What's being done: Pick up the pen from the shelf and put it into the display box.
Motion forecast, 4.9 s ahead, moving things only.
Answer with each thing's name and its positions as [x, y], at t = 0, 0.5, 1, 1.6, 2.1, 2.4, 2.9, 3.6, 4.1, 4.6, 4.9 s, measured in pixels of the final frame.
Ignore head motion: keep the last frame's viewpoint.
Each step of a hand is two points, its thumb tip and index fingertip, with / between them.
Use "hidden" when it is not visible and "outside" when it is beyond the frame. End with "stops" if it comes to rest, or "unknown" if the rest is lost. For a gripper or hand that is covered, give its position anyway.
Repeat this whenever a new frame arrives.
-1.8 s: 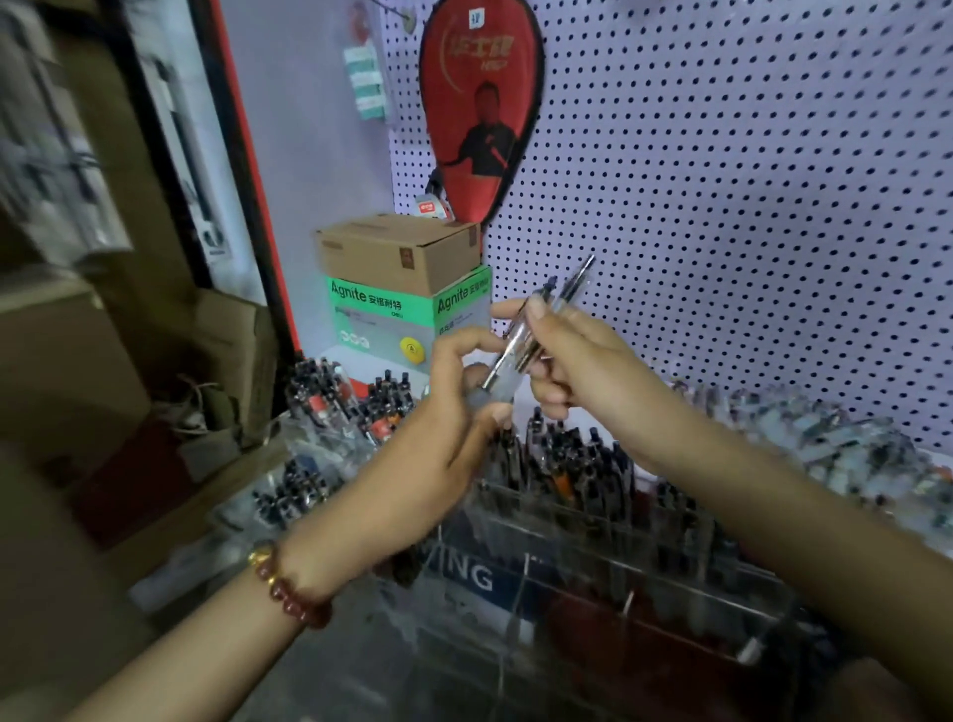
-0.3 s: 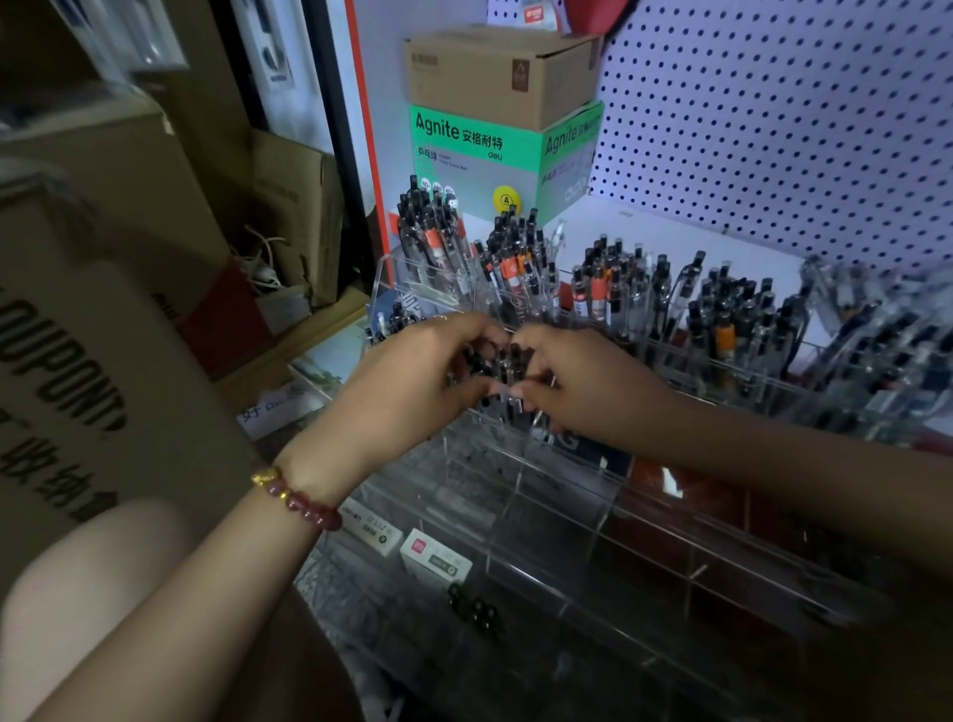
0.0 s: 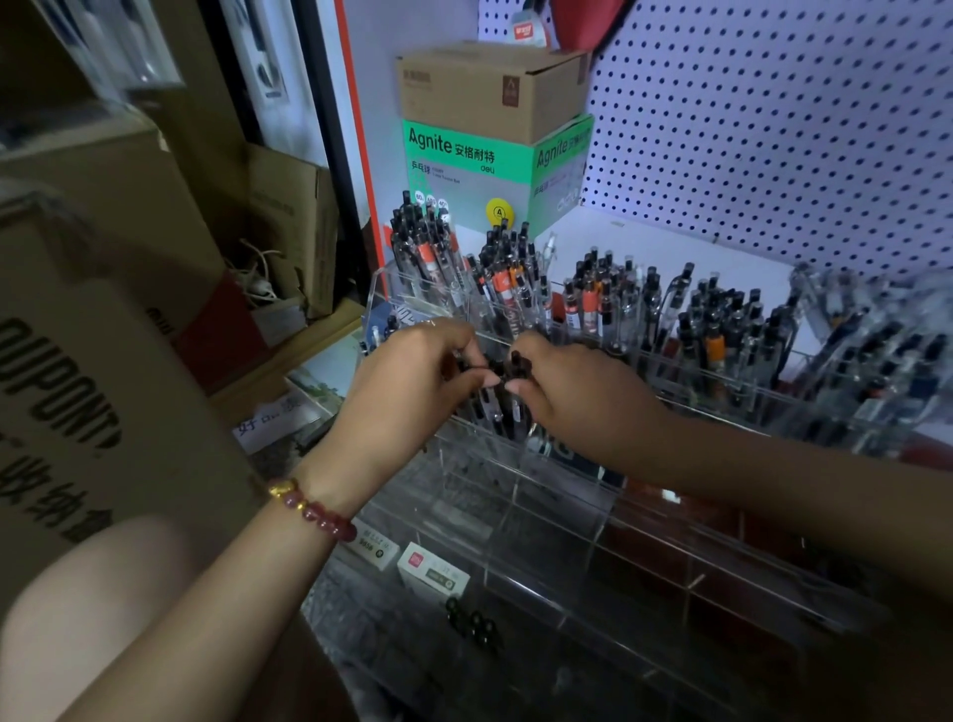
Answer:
pair of clear pens with black tops: [515, 384] [513, 386] [534, 387] [530, 388] [536, 384] hidden hidden hidden hidden hidden hidden
left hand: [498, 377]/[479, 378] [465, 403]/[480, 343] [501, 409]/[504, 361] [513, 392]/[499, 372] [521, 382]/[500, 360] [516, 373]/[500, 353] [512, 388]/[483, 343] [532, 399]/[505, 347] [764, 215]/[777, 213] [849, 223]/[855, 236] [831, 224]/[841, 241]
right hand: [504, 373]/[516, 360] [510, 374]/[503, 347] [534, 370]/[521, 348] [508, 376]/[518, 369] [535, 365]/[531, 348] [534, 357]/[521, 346] [541, 388]/[509, 363] [528, 365]/[528, 363] [926, 139]/[885, 168] [864, 285]/[855, 249] [803, 317]/[825, 291]

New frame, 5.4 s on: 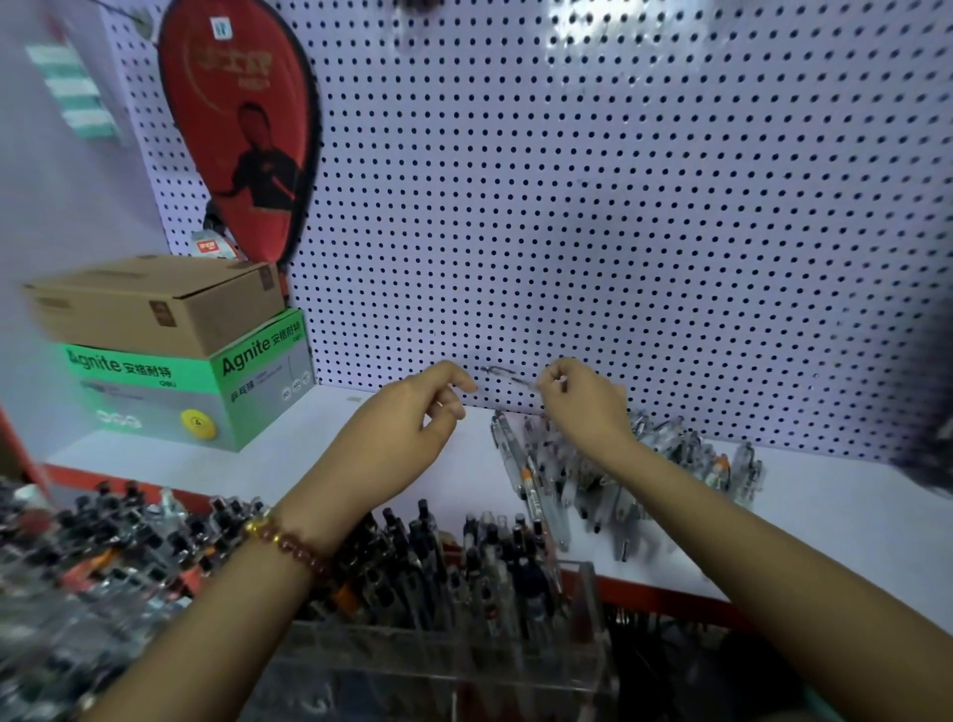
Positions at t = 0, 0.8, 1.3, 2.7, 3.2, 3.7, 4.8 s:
clear pen with black clicker: [515, 378] [447, 336] [466, 329] [161, 713] hidden hidden hidden
clear pen with orange label: [532, 494] [521, 486] [550, 427] [188, 711] outside outside outside
left hand: [453, 399]/[478, 392] [445, 377]/[459, 383] [435, 373]/[467, 386] outside/[157, 716] outside/[174, 716] outside/[177, 714] [372, 378]/[374, 396]
right hand: [550, 375]/[538, 388] [511, 507]/[546, 491] [542, 388]/[558, 413] outside/[169, 711] outside [219, 709]/outside [507, 435]/[517, 461]

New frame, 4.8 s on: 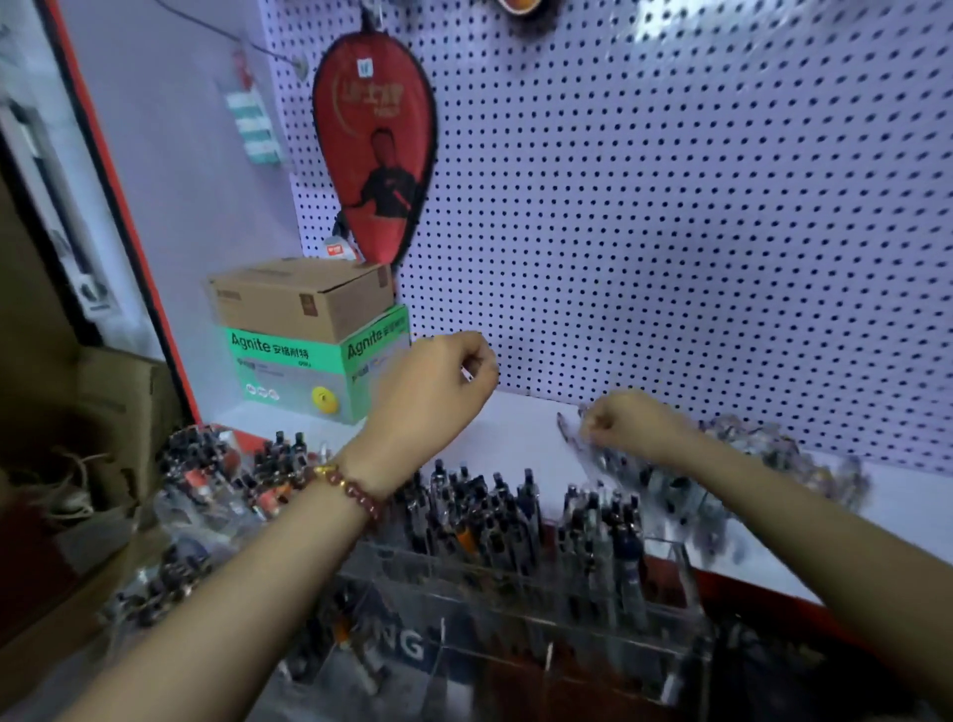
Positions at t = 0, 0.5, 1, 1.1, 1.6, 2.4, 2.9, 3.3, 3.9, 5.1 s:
clear pen with black clicker: [573, 442] [569, 426] [564, 411] [560, 371] [513, 345] [513, 332] [477, 283] [407, 470] [365, 584] hidden
clear pen with grey grip: hidden hidden hidden hidden hidden [569, 383] [516, 318] [414, 486] [375, 598] hidden
left hand: [488, 361]/[489, 377] [507, 397]/[511, 414] [513, 395]/[519, 405] [516, 386]/[522, 382] [498, 373]/[503, 354] [498, 372]/[527, 378] [479, 378]/[508, 332] [383, 551]/[391, 464] [306, 641]/[316, 602] [330, 621]/[319, 625]
right hand: [596, 426]/[606, 450] [573, 440]/[586, 423] [573, 439]/[599, 440] [563, 400]/[586, 414] [555, 399]/[567, 418] [573, 406]/[588, 422] [475, 351]/[458, 377] [412, 422]/[394, 445] [328, 592]/[359, 581] [351, 633]/[368, 654]

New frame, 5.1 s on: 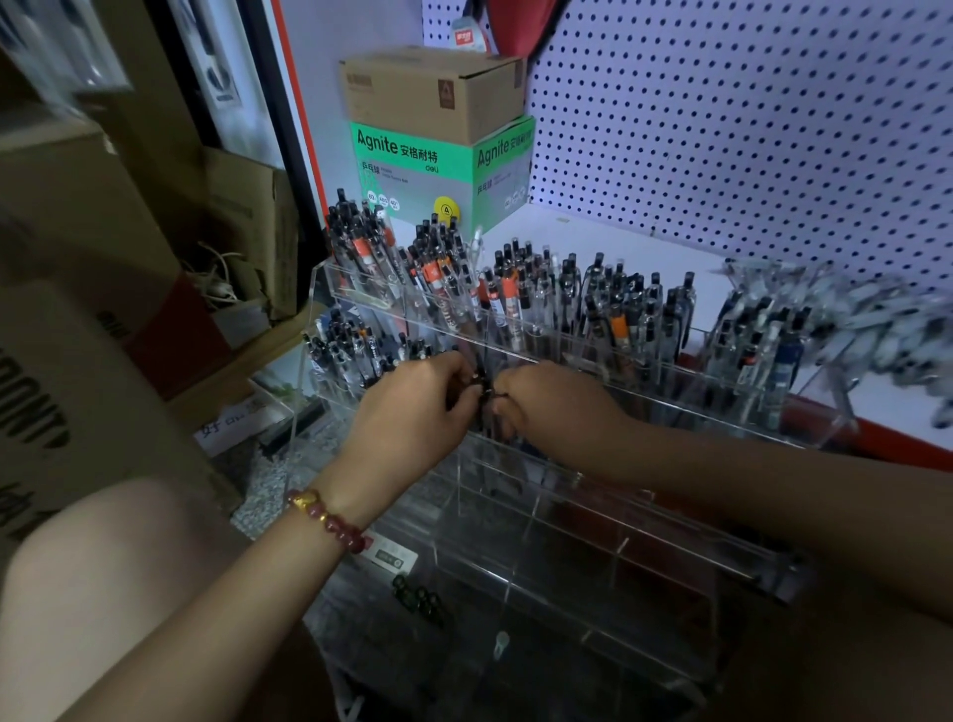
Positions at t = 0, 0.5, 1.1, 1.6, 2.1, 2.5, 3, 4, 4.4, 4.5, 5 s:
clear pen with frosted grip: hidden hidden hidden hidden [752, 155] [696, 179] [699, 175] [586, 182] [500, 344] [505, 339] [500, 380]
clear pen with frosted grip: hidden hidden hidden hidden hidden hidden [742, 300] [617, 181] [515, 349] [516, 351] [512, 385]
left hand: [478, 382]/[467, 384] [467, 394]/[466, 382] [636, 170]/[624, 185] [715, 196]/[724, 208] [721, 188]/[740, 119] [708, 172]/[722, 179] [699, 175]/[721, 187] [630, 177]/[586, 215] [523, 367]/[527, 365] [488, 392]/[494, 345] [449, 408]/[461, 383]
right hand: [493, 395]/[505, 414] [481, 387]/[493, 392] [778, 126]/[760, 169] [748, 266]/[732, 250] [786, 135]/[786, 142] [747, 214]/[762, 235] [738, 318]/[789, 306] [591, 218]/[626, 229] [498, 276]/[491, 311] [501, 269]/[503, 308] [469, 379]/[505, 381]

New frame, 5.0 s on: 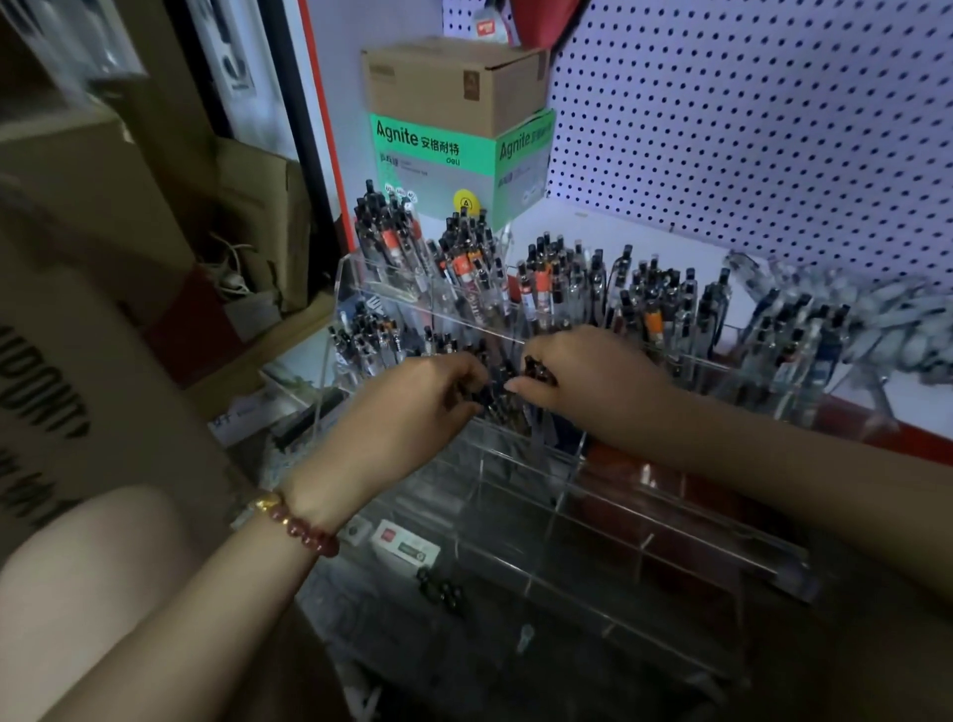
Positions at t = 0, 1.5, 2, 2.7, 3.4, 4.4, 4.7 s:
clear pen with white grip: hidden hidden hidden hidden [777, 274] [750, 163] [752, 170]
left hand: [478, 402]/[490, 378] [515, 395]/[506, 358] [513, 380]/[506, 360] [534, 297]/[509, 316] [744, 184]/[757, 196] [750, 164]/[779, 119] [760, 170]/[785, 133]
right hand: [499, 373]/[535, 376] [512, 398]/[527, 388] [514, 404]/[532, 403] [571, 352]/[566, 362] [777, 274]/[832, 275] [729, 221]/[727, 246] [748, 289]/[787, 299]

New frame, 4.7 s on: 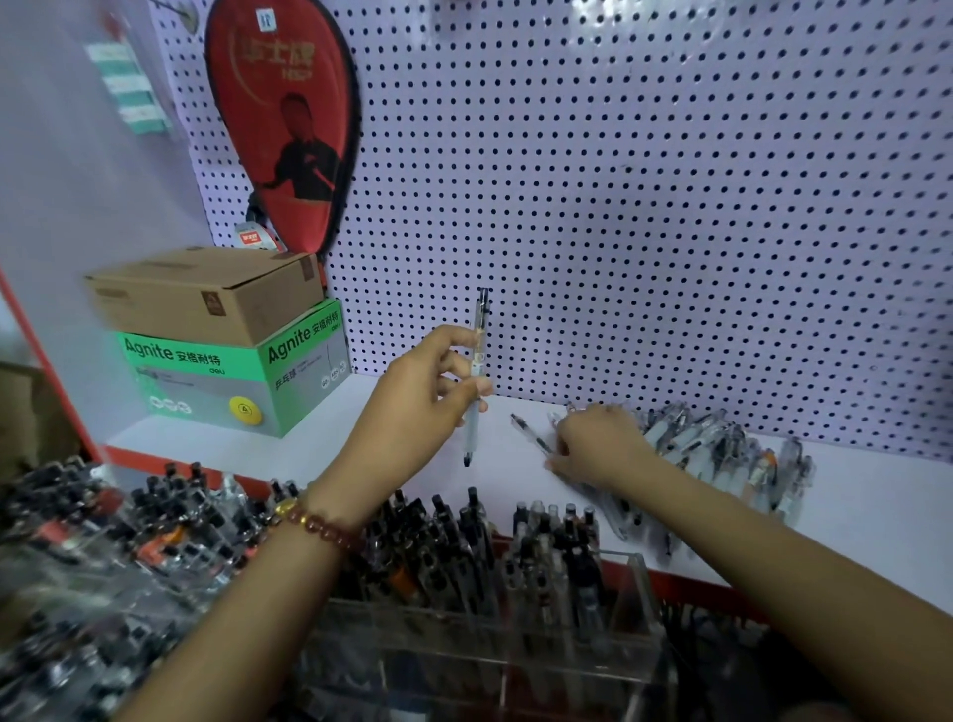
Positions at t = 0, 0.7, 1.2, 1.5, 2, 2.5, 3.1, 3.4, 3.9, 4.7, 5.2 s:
clear pen with white grip: [476, 375] [430, 329] [237, 492] [163, 649] [275, 689] outside [293, 717] hidden hidden hidden hidden
clear pen with black clicker: [548, 451] [461, 323] [266, 488] [192, 651] [293, 693] outside [310, 716] hidden hidden hidden hidden
white translucent pen: hidden [534, 449] [534, 449] [534, 449] [534, 449] [534, 449] [534, 449] [534, 449] [534, 449] [534, 449] [519, 388]
left hand: [487, 372]/[490, 343] [442, 322]/[457, 315] [292, 498]/[270, 517] [216, 677]/[205, 588] outside/[201, 693] [275, 719]/[277, 658] [254, 697]/[248, 655] outside/[240, 678] [234, 679]/[200, 649] [505, 406]/[501, 421] [499, 397]/[507, 383]
right hand: [543, 452]/[577, 458] [421, 368]/[419, 379] [212, 568]/[304, 526] [116, 596]/[132, 570] [203, 696]/[261, 609] outside/[286, 695] outside/[283, 708] outside/[305, 670] [295, 705]/[271, 696] [558, 445]/[586, 451] [526, 406]/[553, 427]

